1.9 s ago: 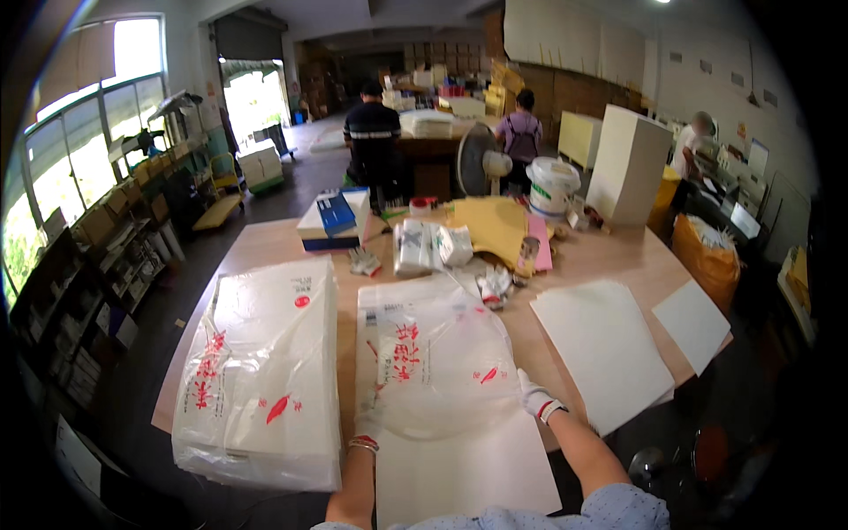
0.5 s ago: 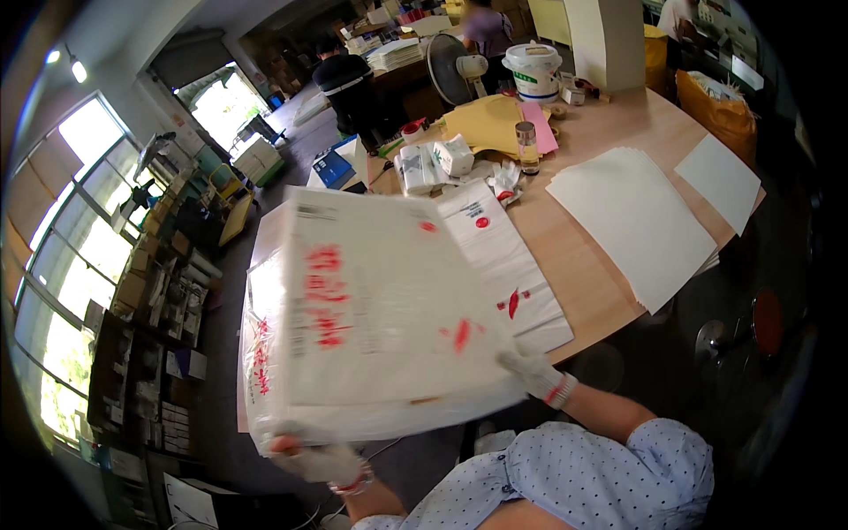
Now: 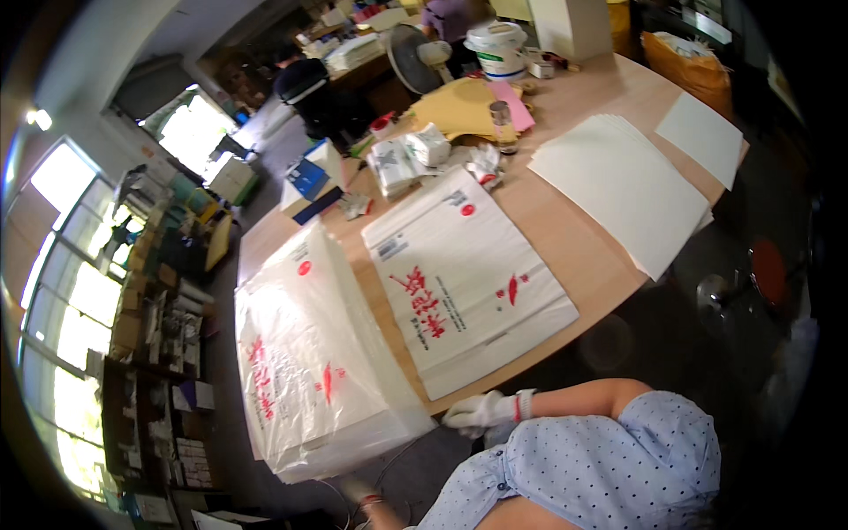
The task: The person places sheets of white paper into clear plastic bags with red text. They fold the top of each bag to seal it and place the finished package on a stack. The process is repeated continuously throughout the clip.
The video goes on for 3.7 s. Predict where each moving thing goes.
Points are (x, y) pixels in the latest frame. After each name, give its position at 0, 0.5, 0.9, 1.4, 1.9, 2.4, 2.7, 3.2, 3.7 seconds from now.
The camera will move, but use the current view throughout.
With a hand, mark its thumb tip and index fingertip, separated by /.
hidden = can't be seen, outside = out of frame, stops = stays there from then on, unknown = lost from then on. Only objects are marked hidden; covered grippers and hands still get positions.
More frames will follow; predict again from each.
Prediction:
clear plastic bag with red text: (464, 285) (464, 285) (468, 271) (496, 256) (538, 250) (519, 255) (532, 280) (496, 254) (469, 232)
white paper sheet: (620, 189) (620, 189) (620, 189) (620, 189) (632, 184) (611, 284) (617, 281) (571, 299) (530, 299)
left hand: (365, 477)/(355, 474) (491, 334)/(487, 336) (434, 284)/(437, 288) (453, 253)/(454, 237) (549, 275)/(556, 269) (586, 342)/(587, 314) (576, 324)/(581, 307) (501, 233)/(505, 223) (541, 287)/(542, 266)
right hand: (451, 423)/(450, 427) (550, 368)/(547, 369) (531, 302)/(542, 302) (548, 319)/(541, 311) (647, 251)/(648, 244) (652, 301)/(640, 304) (634, 309)/(638, 300) (632, 343)/(631, 341) (555, 227)/(558, 206)

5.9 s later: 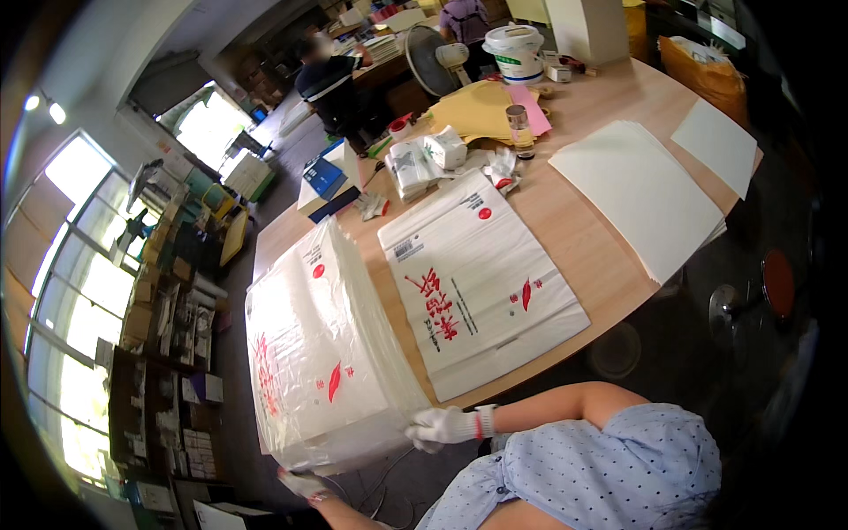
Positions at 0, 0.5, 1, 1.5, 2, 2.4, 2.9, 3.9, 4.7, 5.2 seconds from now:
clear plastic bag with red text: (477, 285) (477, 285) (492, 267) (528, 254) (585, 259) (527, 252) (523, 283) (512, 279) (483, 267) (507, 304)
white paper sheet: (636, 196) (636, 196) (636, 196) (636, 196) (644, 195) (624, 272) (623, 290) (587, 315) (528, 349) (525, 332)
left hand: (284, 462)/(287, 448) (509, 341)/(499, 339) (444, 292)/(448, 295) (472, 261)/(471, 246) (544, 285)/(549, 281) (581, 321)/(587, 313) (603, 357)/(602, 331) (598, 310)/(606, 283) (452, 342)/(437, 329) (472, 408)/(459, 388)
right hand: (414, 433)/(410, 436) (579, 370)/(575, 369) (529, 311)/(528, 308) (549, 326)/(541, 317) (661, 251)/(665, 239) (654, 299)/(653, 290) (636, 313)/(642, 306) (605, 330)/(605, 318) (585, 279)/(578, 252) (603, 326)/(602, 289)

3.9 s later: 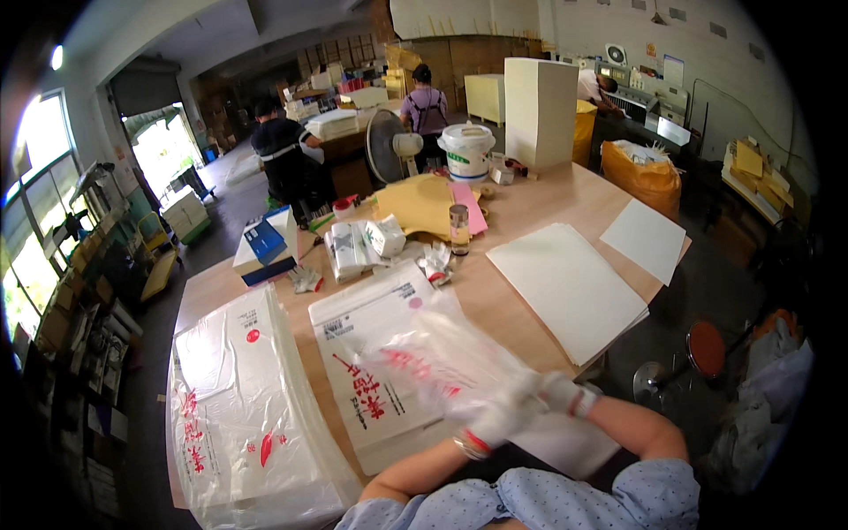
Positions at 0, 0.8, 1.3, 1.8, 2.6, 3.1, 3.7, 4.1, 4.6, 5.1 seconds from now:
clear plastic bag with red text: (444, 364) (406, 353) (429, 388) (432, 406) (227, 420) (242, 395) stops
white paper sheet: (510, 397) (450, 430) (447, 414) (430, 400) (226, 410) (242, 392) stops
clear plastic bag with red text: (378, 371) (378, 371) (378, 371) (378, 371) (378, 371) (378, 371) (416, 363) (436, 358) (500, 358) (481, 375)
white paper sheet: (567, 288) (567, 288) (567, 288) (567, 288) (567, 288) (567, 288) (567, 288) (567, 288) (558, 292) (531, 357)
left hand: (524, 391)/(531, 367) (374, 421)/(359, 407) (398, 483)/(383, 464) (417, 517)/(415, 513) (167, 507)/(164, 497) (434, 441)/(425, 434) (421, 410)/(419, 415) (356, 375)/(361, 374) (438, 396)/(441, 389) (502, 405)/(502, 405)
right hand: (529, 408)/(529, 398) (506, 366)/(500, 342) (525, 407)/(523, 375) (551, 433)/(542, 414) (328, 490)/(328, 494) (491, 450)/(487, 450) (451, 445)/(448, 447) (494, 402)/(497, 398) (573, 350)/(577, 334) (579, 388)/(576, 385)

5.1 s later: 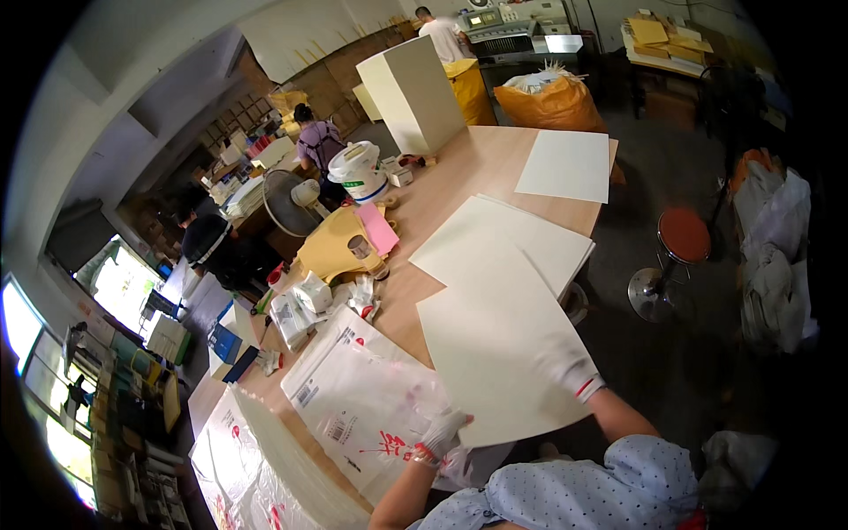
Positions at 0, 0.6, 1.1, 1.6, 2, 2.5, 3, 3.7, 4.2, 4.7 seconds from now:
clear plastic bag with red text: (391, 411) (395, 422) (391, 383) (373, 353) (380, 359) (388, 395) (390, 404) (410, 434) (292, 468) (250, 483)
white paper sheet: (497, 342) (505, 357) (487, 411) (435, 401) (447, 426) (446, 436) (434, 432) (407, 428) (289, 459) (250, 480)
left hand: (466, 410)/(470, 408) (402, 408)/(404, 393) (386, 377)/(390, 358) (442, 408)/(430, 387) (355, 438)/(360, 440) (378, 484)/(381, 486) (381, 494)/(390, 492) outside outside outside
right hand: (542, 364)/(539, 360) (535, 393)/(535, 385) (541, 426)/(539, 419) (448, 350)/(449, 333) (465, 355)/(461, 344) (476, 378)/(486, 375) (477, 381)/(491, 386) (537, 425)/(547, 421) (401, 463)/(393, 460) (420, 525)/(412, 522)

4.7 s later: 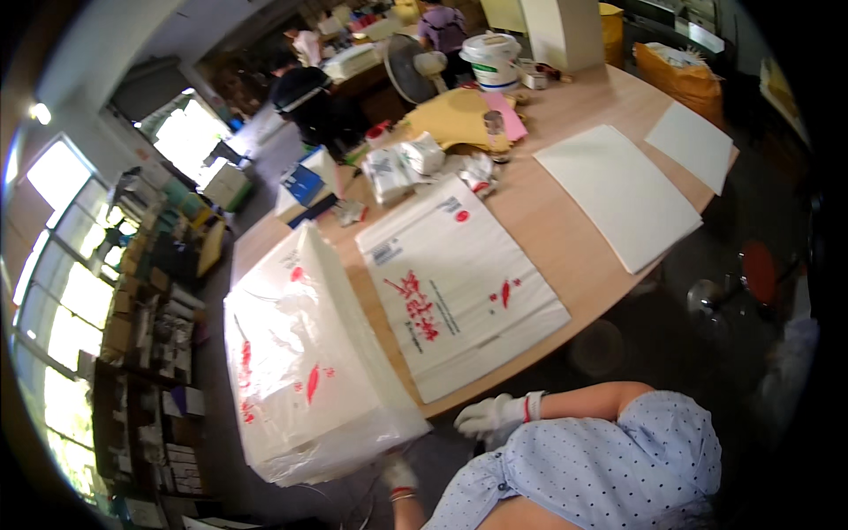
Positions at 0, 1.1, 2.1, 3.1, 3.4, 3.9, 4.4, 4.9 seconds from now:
clear plastic bag with red text: (457, 289) (511, 239) (567, 241) (453, 278) (446, 257) (448, 241) (469, 249) (495, 288)
white paper sheet: (617, 193) (617, 193) (614, 247) (557, 284) (571, 320) (520, 301) (518, 338) (517, 326)
left hand: (396, 451)/(397, 445) (442, 296)/(448, 304) (573, 305)/(575, 301) (464, 272)/(470, 259) (464, 219)/(469, 205) (529, 305)/(524, 282) (438, 334)/(432, 332) (458, 413)/(457, 409)
right hand: (469, 433)/(458, 426) (498, 317)/(500, 317) (607, 302)/(603, 298) (627, 349)/(628, 346) (618, 349)/(616, 341) (555, 246)/(552, 220) (568, 272)/(562, 248) (600, 312)/(596, 280)

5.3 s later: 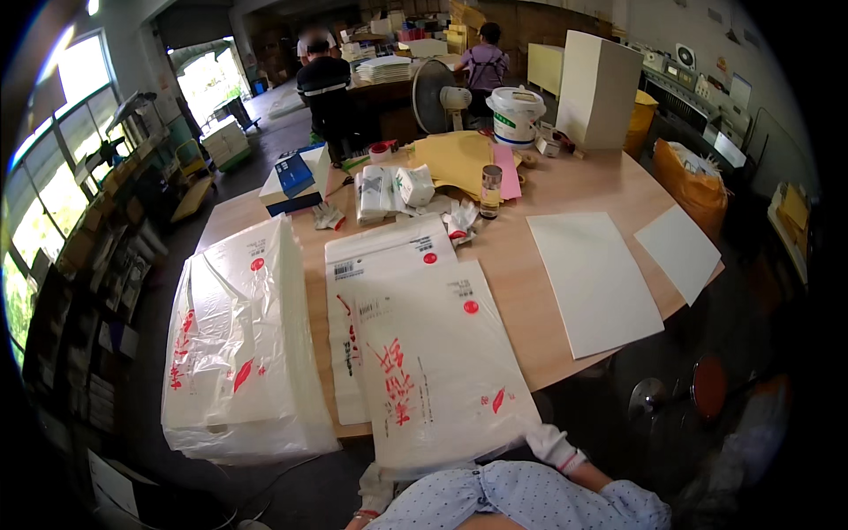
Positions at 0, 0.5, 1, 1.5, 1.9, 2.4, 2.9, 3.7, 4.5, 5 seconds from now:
clear plastic bag with red text: (437, 371) (397, 348) (234, 330) (226, 324) stops
white paper sheet: (437, 366) (398, 341) (232, 321) stops
clear plastic bag with red text: (378, 276) (378, 276) (378, 276) (378, 276) (403, 316) (411, 317) (454, 332) (453, 351) (435, 314) (424, 280)
white paper sheet: (594, 281) (594, 281) (594, 281) (594, 281) (594, 281) (594, 281) (593, 274) (547, 349) (521, 400) (456, 353)
left hand: (379, 475)/(376, 472) (324, 431)/(329, 443) (178, 434)/(182, 420) (423, 386)/(418, 382) (417, 370)/(416, 374) (342, 311)/(347, 314) (437, 364)/(444, 358) (526, 432)/(528, 415) (466, 305)/(481, 292) (462, 360)/(471, 340)
right hand: (527, 438)/(524, 419) (482, 411)/(477, 401) (304, 429)/(301, 433) (487, 427)/(483, 427) (441, 415)/(437, 417) (486, 380)/(494, 373) (595, 330)/(597, 329) (542, 392)/(542, 384) (537, 437)/(540, 432) (507, 314)/(517, 301)

